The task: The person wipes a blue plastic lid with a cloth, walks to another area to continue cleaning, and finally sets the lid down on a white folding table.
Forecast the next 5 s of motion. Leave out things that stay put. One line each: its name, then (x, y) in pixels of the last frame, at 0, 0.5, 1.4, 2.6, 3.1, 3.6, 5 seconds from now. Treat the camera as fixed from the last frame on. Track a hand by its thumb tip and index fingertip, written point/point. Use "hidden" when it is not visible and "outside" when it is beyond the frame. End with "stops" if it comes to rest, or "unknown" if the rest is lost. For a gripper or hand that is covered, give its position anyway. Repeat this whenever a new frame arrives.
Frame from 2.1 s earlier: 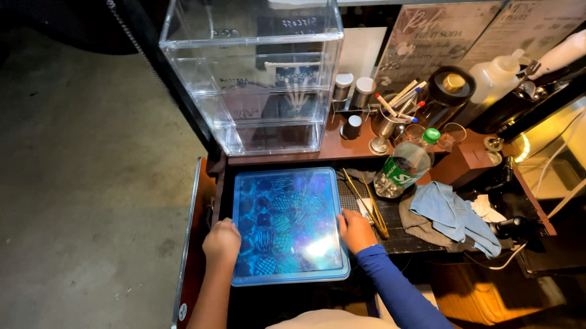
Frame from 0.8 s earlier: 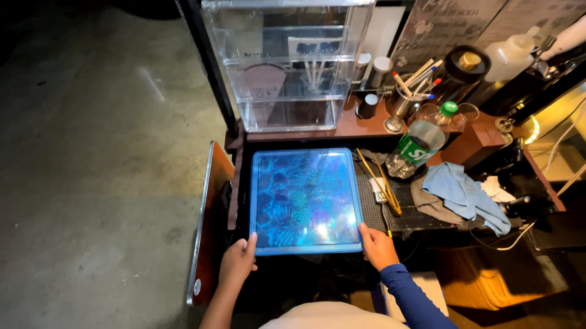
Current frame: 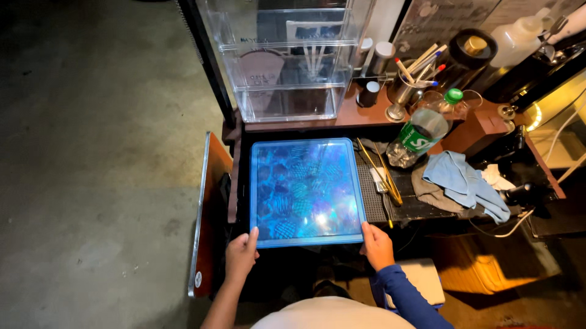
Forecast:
blue lidded plastic container full of cookies: (306, 192) (305, 195) (306, 197) (311, 199) stops
left hand: (256, 232)/(254, 253) (255, 232)/(252, 252) (257, 209)/(253, 220) (253, 168)/(251, 178) (250, 163)/(249, 169) (251, 153)/(250, 165) (319, 144)/(309, 146)
right hand: (365, 228)/(359, 239) (363, 229)/(358, 239) (362, 187)/(361, 200) (356, 161)/(354, 175) (353, 154)/(353, 164) (345, 146)/(345, 154) (341, 145)/(338, 155)

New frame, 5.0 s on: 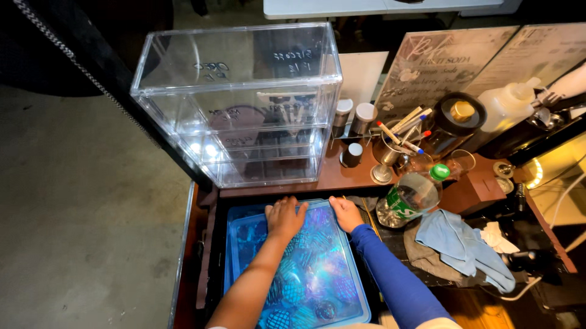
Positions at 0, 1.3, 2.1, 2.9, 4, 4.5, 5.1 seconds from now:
blue lidded plastic container full of cookies: (298, 270) (292, 278) (291, 277) (289, 288) (294, 274) (289, 271) (288, 262)
left hand: (305, 204)/(295, 206) (288, 202)/(284, 208) (242, 318)/(233, 328) (237, 314)/(234, 314) outside (232, 313)/(227, 315) (231, 304)/(233, 306)
right hand: (330, 198)/(328, 207) (302, 201)/(312, 205) (345, 257)/(345, 265) (342, 281)/(350, 272) (360, 278)/(361, 281) (353, 287)/(353, 293) (348, 276)/(348, 281)

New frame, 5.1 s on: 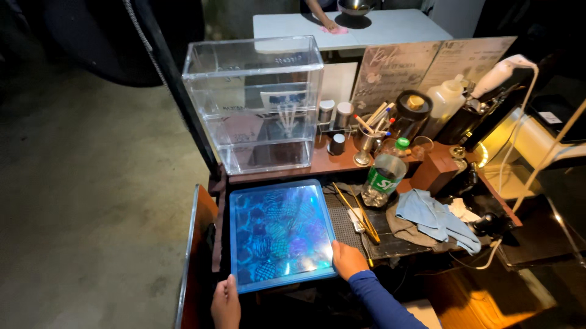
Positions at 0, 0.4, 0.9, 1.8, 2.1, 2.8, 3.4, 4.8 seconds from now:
blue lidded plastic container full of cookies: (282, 235) (281, 235) (288, 237) (300, 227) stops
left hand: (231, 276)/(233, 282) (229, 273)/(230, 276) (246, 277)/(245, 276) (359, 274)/(355, 267) (438, 303)/(432, 304) (455, 303)/(449, 305) (412, 264)/(407, 269) (254, 248)/(249, 239)
right hand: (334, 241)/(335, 250) (333, 244)/(333, 256) (343, 246)/(348, 261) outside outside outside outside (352, 223)/(357, 231)

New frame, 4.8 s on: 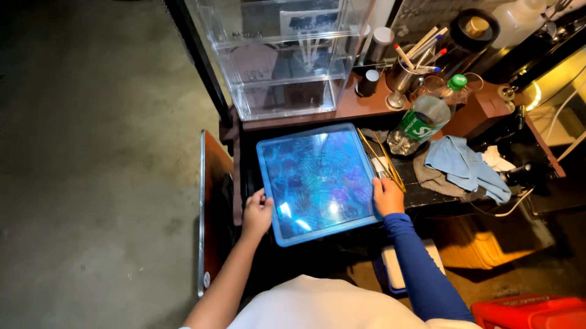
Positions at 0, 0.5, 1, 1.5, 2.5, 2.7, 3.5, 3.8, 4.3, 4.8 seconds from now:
blue lidded plastic container full of cookies: (319, 184) (321, 195) (209, 262) outside hidden hidden hidden hidden hidden hidden
blue lidded plastic container, nearly empty: hidden hidden (313, 180) (325, 183) (319, 190) (317, 181) (310, 173) stops
small brush with black and yellow handle: (381, 169) (381, 169) (381, 169) (381, 169) (381, 169) (381, 169) (381, 169) (381, 174) (393, 170) (357, 121)
left hand: (270, 200)/(264, 191) (267, 219)/(259, 204) outside/(148, 320) outside (271, 209)/(265, 200) (267, 199)/(262, 191) (262, 185)/(262, 183) stops
right hand: (376, 180)/(379, 189) (384, 186)/(387, 196) (366, 213)/(359, 213) (386, 212)/(371, 210) (387, 216)/(368, 219) (381, 208)/(362, 212) (387, 197)/(399, 193) (389, 201)/(395, 195) (403, 165)/(405, 165) (361, 125)/(362, 121)

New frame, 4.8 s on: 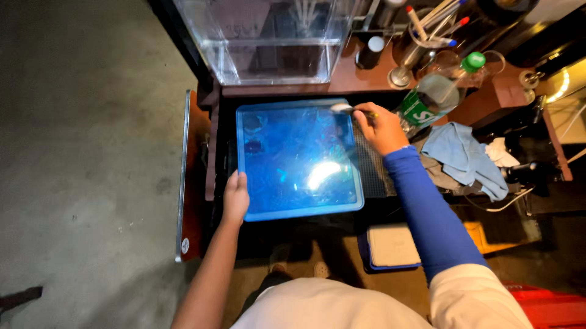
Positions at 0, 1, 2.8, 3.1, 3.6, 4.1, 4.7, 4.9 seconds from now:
small brush with black and yellow handle: (353, 110) (351, 210) (317, 149) (244, 251) (260, 114) (258, 126) (302, 202) (351, 176)
right hand: (355, 115)/(357, 110) (358, 203)/(356, 203) (322, 168)/(319, 165) (268, 218)/(269, 219) (267, 127)/(266, 126) (255, 140)/(254, 132) (320, 206)/(315, 204) (364, 187)/(358, 182)

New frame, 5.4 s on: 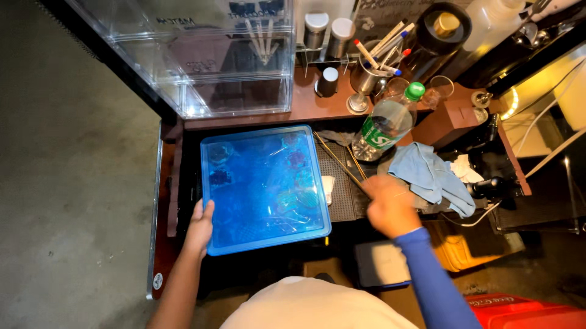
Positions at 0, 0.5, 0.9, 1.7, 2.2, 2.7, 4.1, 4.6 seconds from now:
blue lidded plastic container, nearly empty: (265, 188) (268, 188) (271, 187) (273, 189) stops
light blue cloth: (430, 177) (458, 174) (319, 189) (264, 152) (266, 191) (273, 160) (438, 177) (428, 186)
left hand: (211, 202)/(212, 195) (214, 201)/(214, 194) (218, 201)/(215, 193) (224, 202)/(219, 191) (215, 199)/(223, 189) (220, 197)/(223, 192) (222, 200)/(221, 199) (222, 199)/(227, 202)
right hand: (380, 202)/(374, 184) (470, 177)/(468, 173) (281, 196)/(278, 178) (212, 157)/(201, 137) (230, 232)/(212, 212) (220, 167)/(210, 142) (436, 195)/(453, 166) (336, 202)/(335, 204)

